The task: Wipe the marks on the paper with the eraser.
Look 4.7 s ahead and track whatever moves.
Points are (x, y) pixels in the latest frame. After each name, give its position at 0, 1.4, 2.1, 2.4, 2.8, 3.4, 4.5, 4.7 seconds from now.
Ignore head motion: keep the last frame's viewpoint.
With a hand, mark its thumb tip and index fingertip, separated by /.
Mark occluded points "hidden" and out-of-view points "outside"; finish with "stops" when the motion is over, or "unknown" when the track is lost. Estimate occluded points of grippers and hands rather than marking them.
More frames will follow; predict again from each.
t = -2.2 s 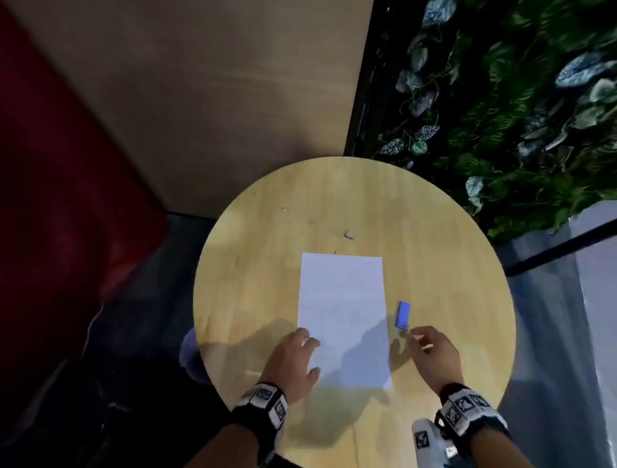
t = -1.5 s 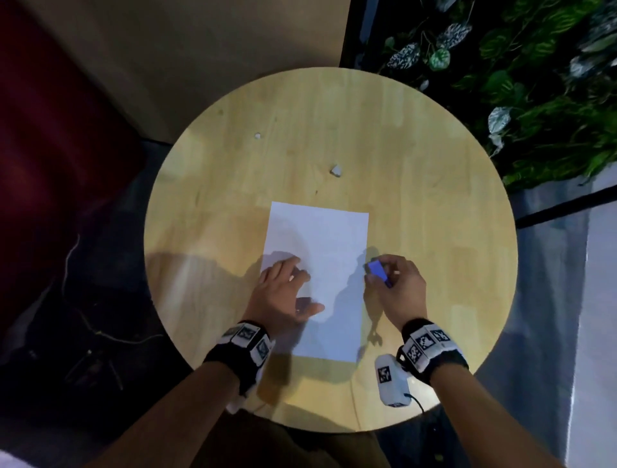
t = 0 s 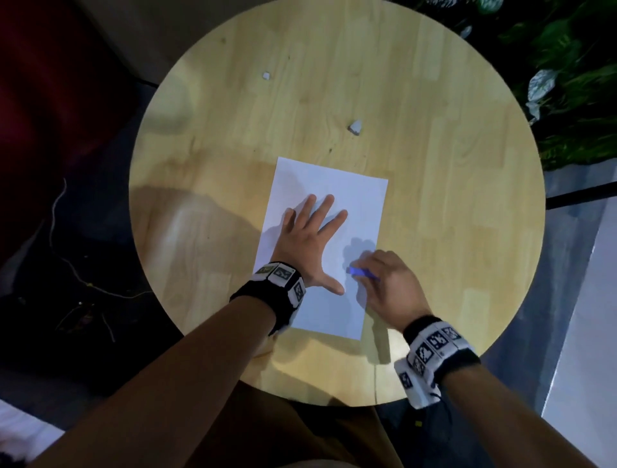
blue eraser: (362, 273) (357, 243) (362, 253) (340, 297) (352, 283) (362, 247) (350, 278) (360, 229)
left hand: (342, 291)/(342, 211) (342, 291)/(340, 211) (335, 289)/(333, 227) (333, 297)/(333, 223) (332, 303)/(333, 224) (330, 301)/(334, 222) (340, 297)/(337, 216) (340, 296)/(339, 212)
right hand: (360, 277)/(354, 271) (357, 247)/(351, 241) (357, 257)/(353, 248) (342, 298)/(336, 291) (348, 286)/(341, 280) (364, 250)/(358, 252) (356, 289)/(347, 280) (360, 232)/(358, 230)

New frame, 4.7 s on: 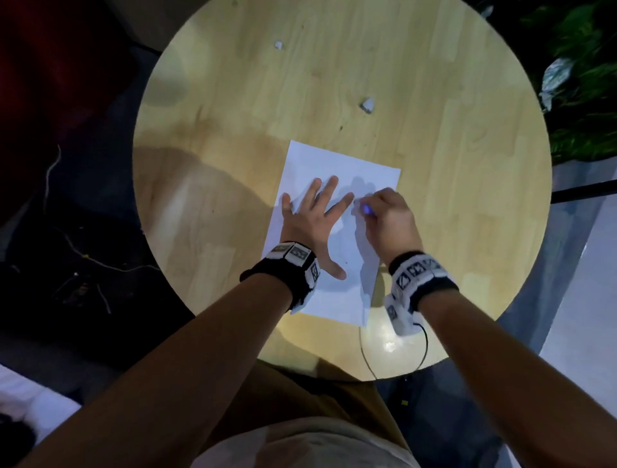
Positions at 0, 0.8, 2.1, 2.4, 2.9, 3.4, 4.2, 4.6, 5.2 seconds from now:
blue eraser: (367, 209) (364, 219) (357, 239) (370, 221) (370, 215) (374, 251) (371, 261) (365, 248) (352, 198)
white sheet of paper: (333, 234) (333, 234) (333, 234) (333, 234) (333, 234) (333, 234) (333, 234) (333, 234) (303, 205)
left hand: (343, 275)/(347, 191) (345, 275)/(346, 192) (345, 275)/(345, 192) (345, 275)/(347, 191) (346, 275)/(351, 194) (345, 275)/(350, 194) (344, 277)/(350, 196) (346, 276)/(350, 195) (319, 259)/(316, 182)
right hand: (368, 213)/(365, 211) (362, 223)/(357, 218) (354, 241)/(348, 235) (363, 223)/(365, 216) (370, 218)/(365, 213) (378, 253)/(371, 249) (375, 264)/(368, 259) (368, 252)/(362, 246) (351, 202)/(348, 197)

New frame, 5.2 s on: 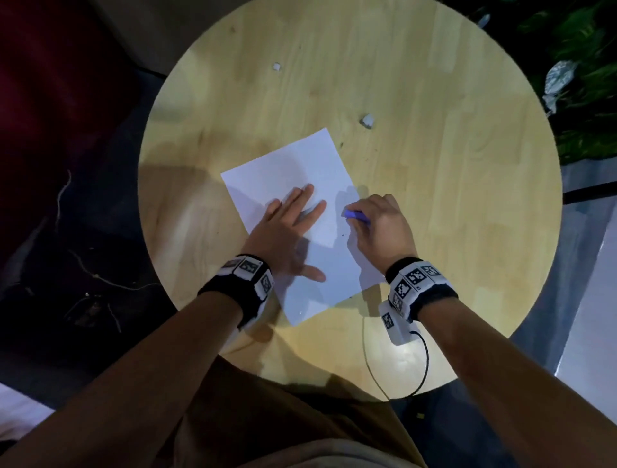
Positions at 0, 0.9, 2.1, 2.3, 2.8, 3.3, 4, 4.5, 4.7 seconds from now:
blue eraser: (356, 215) (353, 273) (349, 240) (337, 271) (346, 233) (329, 267) (334, 261) (346, 231) (337, 251)
left hand: (325, 279)/(320, 200) (323, 290)/(331, 207) stops
right hand: (355, 219)/(352, 214) (353, 277)/(347, 269) (347, 244)/(342, 239) (336, 276)/(331, 270) (347, 238)/(341, 233) (329, 273)/(322, 268) (335, 268)/(327, 262) (348, 237)/(341, 231) (338, 254)/(331, 251)

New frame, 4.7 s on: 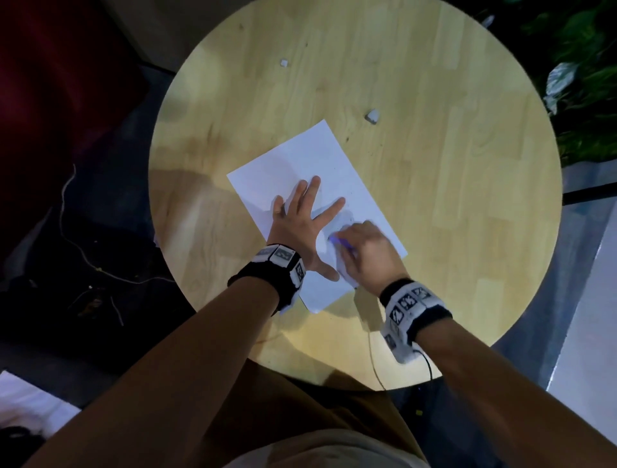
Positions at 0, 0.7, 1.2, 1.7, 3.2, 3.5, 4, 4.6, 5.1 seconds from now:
blue eraser: (342, 242) (357, 245) (362, 200) (365, 200) (361, 242) (364, 199) (358, 236) (369, 235) (350, 258)
white sheet of paper: (317, 215) (317, 215) (317, 215) (314, 211) (314, 214) (314, 214) (314, 214) (307, 217) (305, 209)
left hand: (338, 275)/(340, 196) (342, 276)/(340, 194) (342, 276)/(341, 195) (358, 250)/(342, 193) (361, 259)/(342, 183) (363, 256)/(343, 180) (360, 259)/(342, 182) (306, 259)/(286, 206) (335, 273)/(340, 202)
right hand: (343, 245)/(337, 242) (357, 248)/(351, 244) (363, 205)/(358, 202) (364, 203)/(360, 199) (364, 251)/(356, 240) (365, 207)/(360, 202) (361, 244)/(355, 237) (364, 237)/(361, 230) (351, 263)/(345, 256)

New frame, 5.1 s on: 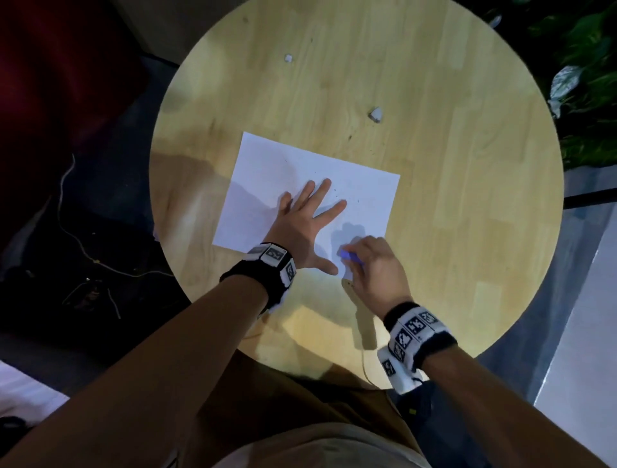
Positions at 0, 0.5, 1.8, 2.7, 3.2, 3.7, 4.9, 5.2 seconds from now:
blue eraser: (350, 257) (356, 231) (351, 208) (343, 243) (363, 217) (357, 245) (348, 255) (384, 222)
white sheet of paper: (306, 206) (306, 206) (306, 206) (306, 206) (306, 206) (306, 206) (306, 206) (312, 218)
left hand: (335, 271)/(341, 201) (337, 271)/(342, 200) (338, 272)/(327, 191) (338, 272)/(325, 191) (341, 270)/(334, 193) (342, 269)/(335, 192) (344, 269)/(334, 192) (317, 261)/(312, 204)
right hand: (351, 261)/(345, 255) (355, 235)/(350, 230) (351, 212)/(346, 207) (344, 249)/(337, 243) (362, 223)/(357, 218) (355, 249)/(351, 245) (351, 264)/(344, 257) (382, 227)/(376, 220)

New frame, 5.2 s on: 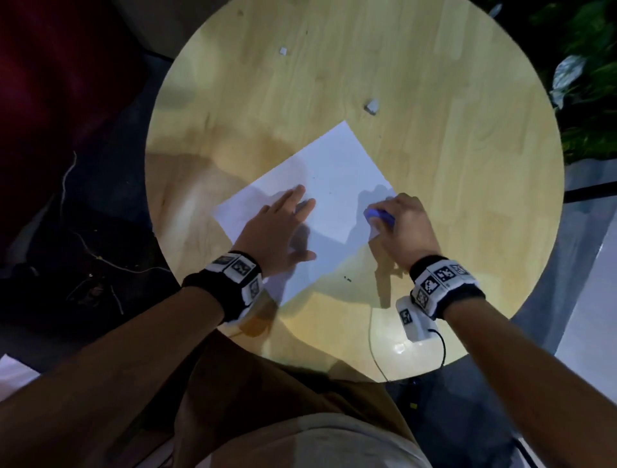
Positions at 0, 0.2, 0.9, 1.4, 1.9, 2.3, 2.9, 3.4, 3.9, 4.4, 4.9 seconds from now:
blue eraser: (380, 215) (375, 206) (366, 202) (366, 202) (359, 237) (356, 239) (355, 201) (345, 207) (338, 220) (352, 199) (341, 236)
left hand: (313, 255)/(308, 198) (310, 255)/(300, 217) (343, 261)/(343, 184) (342, 264)/(346, 184) (343, 265)/(347, 187) (344, 265)/(345, 184) (329, 250)/(317, 184) (333, 255)/(324, 182) (332, 256)/(324, 182) (332, 257)/(332, 186) (332, 257)/(331, 185)
right hand: (379, 221)/(372, 214) (371, 208)/(369, 203) (363, 207)/(360, 205) (365, 205)/(362, 202) (358, 240)/(355, 237) (355, 245)/(350, 240) (351, 206)/(349, 197) (344, 211)/(341, 207) (339, 225)/(335, 220) (349, 202)/(349, 200) (340, 241)/(336, 236)

